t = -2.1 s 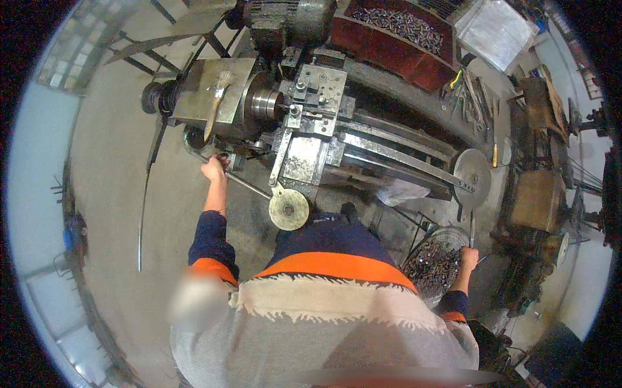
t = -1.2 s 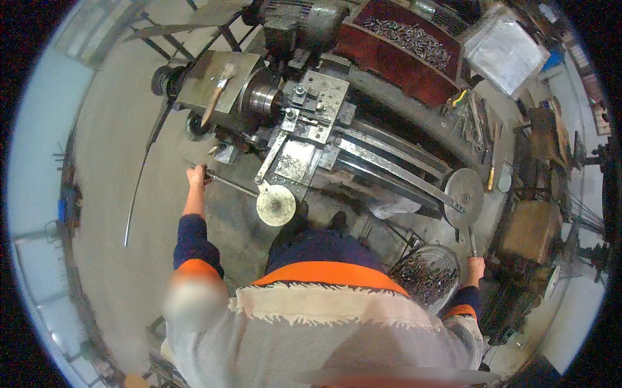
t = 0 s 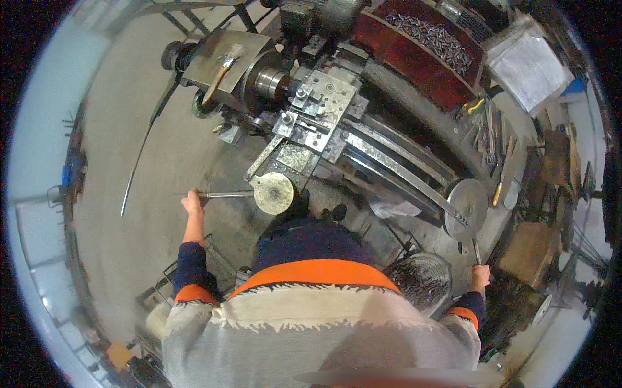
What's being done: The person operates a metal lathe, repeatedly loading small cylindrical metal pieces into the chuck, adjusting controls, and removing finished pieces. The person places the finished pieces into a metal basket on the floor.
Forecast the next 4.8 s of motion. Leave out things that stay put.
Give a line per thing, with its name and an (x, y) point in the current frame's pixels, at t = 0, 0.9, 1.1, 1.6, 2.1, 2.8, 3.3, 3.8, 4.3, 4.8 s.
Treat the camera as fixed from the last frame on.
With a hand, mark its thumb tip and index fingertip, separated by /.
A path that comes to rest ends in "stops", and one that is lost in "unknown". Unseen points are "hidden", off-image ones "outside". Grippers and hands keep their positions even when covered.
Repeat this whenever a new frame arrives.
steel lever with large grey disc: (477, 252) (472, 266) stops
long steel collet lever: (144, 142) (144, 142) (144, 142) (144, 142) (140, 150) (130, 183) (130, 183) (130, 183) (151, 160) (136, 133)
small cylindrical metal piece: (291, 90) (291, 90) (291, 90) (291, 90) (291, 84) (270, 127) (294, 143) hidden hidden hidden
small cylindrical metal piece: hidden hidden (418, 284) (438, 184) (395, 171) (287, 147) (299, 164) (294, 83) (295, 84) (303, 84)
left hand: (195, 188)/(198, 191) (210, 136)/(205, 130) (221, 131)/(212, 133) (218, 138)/(215, 133) (123, 184)/(122, 185) (189, 146)/(200, 146) (292, 145)/(292, 154) (146, 168)/(145, 164) (162, 177)/(162, 180) (128, 153)/(126, 150)
right hand: (476, 266)/(481, 269) (422, 280)/(428, 278) (415, 285)/(419, 284) (432, 189)/(439, 176) (289, 91)/(292, 85) (280, 151)/(263, 133) (303, 168)/(294, 156) (299, 94)/(298, 86) (297, 91)/(301, 84) (303, 95)/(306, 88)

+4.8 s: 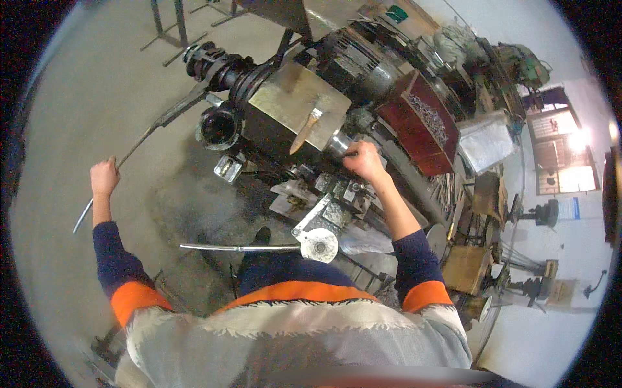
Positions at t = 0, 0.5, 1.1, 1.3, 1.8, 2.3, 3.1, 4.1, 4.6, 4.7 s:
steel lever with brass disc: (243, 248) (243, 248) (243, 248) (243, 248) (237, 239) (246, 237) (249, 232) (271, 211) (264, 207) (266, 203)
steel lever with large grey disc: (443, 289) (443, 289) (443, 289) (443, 289) (433, 277) (425, 280) (422, 281) (419, 280) (424, 276) (429, 277)
long steel collet lever: (136, 145) (141, 161) stops
lathe carriage with tool holders: (358, 189) (358, 189) (358, 189) (358, 189) (356, 180) (356, 179) (362, 177) (360, 165) stops
left hand: (113, 168)/(111, 163) (211, 169)/(202, 163) (210, 161)/(211, 154) (208, 185)/(206, 174) (172, 220)/(168, 217) (185, 220)/(187, 221) (188, 211)/(189, 210) (229, 157)/(224, 162) (227, 157)/(222, 161) (234, 157)/(226, 158)
right hand: (347, 161)/(347, 155) (391, 193)/(392, 183) (422, 247)/(423, 241) (429, 260)/(433, 253) (428, 283)/(432, 283) (419, 289)/(421, 290) (413, 290)/(415, 293) (411, 288)/(413, 291) (420, 284)/(421, 286) (426, 284)/(429, 287)

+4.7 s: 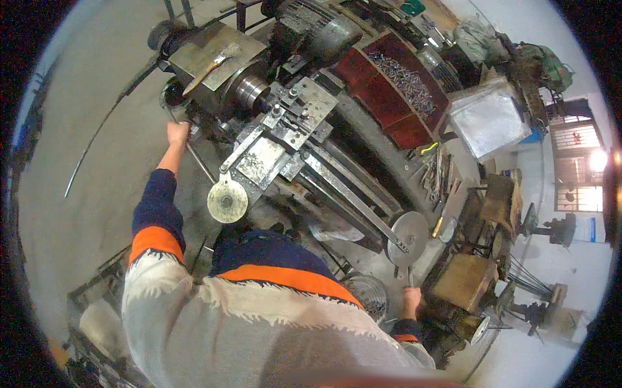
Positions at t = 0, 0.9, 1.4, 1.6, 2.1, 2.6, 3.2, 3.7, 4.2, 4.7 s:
steel lever with brass disc: (198, 161) (189, 152) stops
steel lever with large grey disc: (410, 279) (417, 300) stops
long steel collet lever: (106, 116) (106, 116) (106, 116) (106, 116) (106, 116) (123, 140) (130, 120) (131, 105) (123, 116) (130, 126)
small cylindrical metal piece: (267, 99) (267, 99) (267, 99) (267, 99) (273, 107) (318, 112) (374, 123) hidden hidden hidden
left hand: (185, 123)/(180, 126) (170, 135)/(167, 132) (192, 137)/(188, 139) (181, 134)/(180, 134) (133, 105)/(132, 103) (119, 161)/(114, 169) (128, 148)/(116, 142) (120, 139)/(117, 140) (114, 144)/(112, 146) (126, 148)/(120, 150)
right hand: (408, 288)/(411, 292) (397, 293)/(405, 291) (368, 293)/(372, 293) (384, 273)/(387, 270) (272, 113)/(272, 103) (258, 111)/(268, 102) (363, 135)/(376, 118) (349, 294)/(354, 294) (355, 291)/(356, 294) (361, 293)/(363, 296)

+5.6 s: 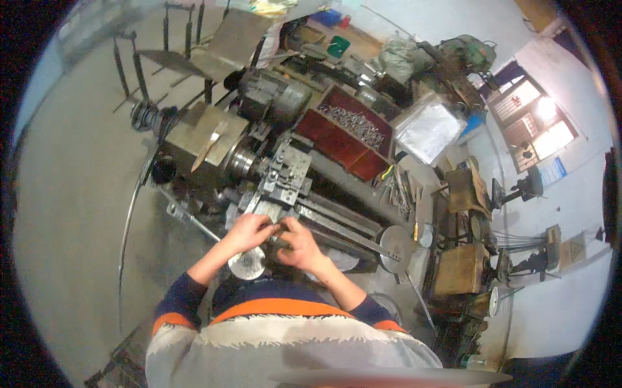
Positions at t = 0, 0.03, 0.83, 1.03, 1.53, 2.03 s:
long steel collet lever: (128, 221) (128, 221) (128, 215) (126, 228) (111, 209) (102, 191)
small cylindrical metal piece: (280, 242) (281, 242) (257, 168) (254, 171) (263, 173) (255, 174)
left hand: (277, 228)/(266, 231) (275, 229)/(264, 232) (129, 234)/(122, 222) (116, 252)/(108, 242) (102, 239)/(100, 235) (86, 210)/(84, 206)
right hand: (283, 251)/(275, 234) (282, 249)/(276, 236) (262, 181)/(258, 174) (260, 179)/(256, 171) (265, 179)/(264, 175) (263, 184)/(259, 174)

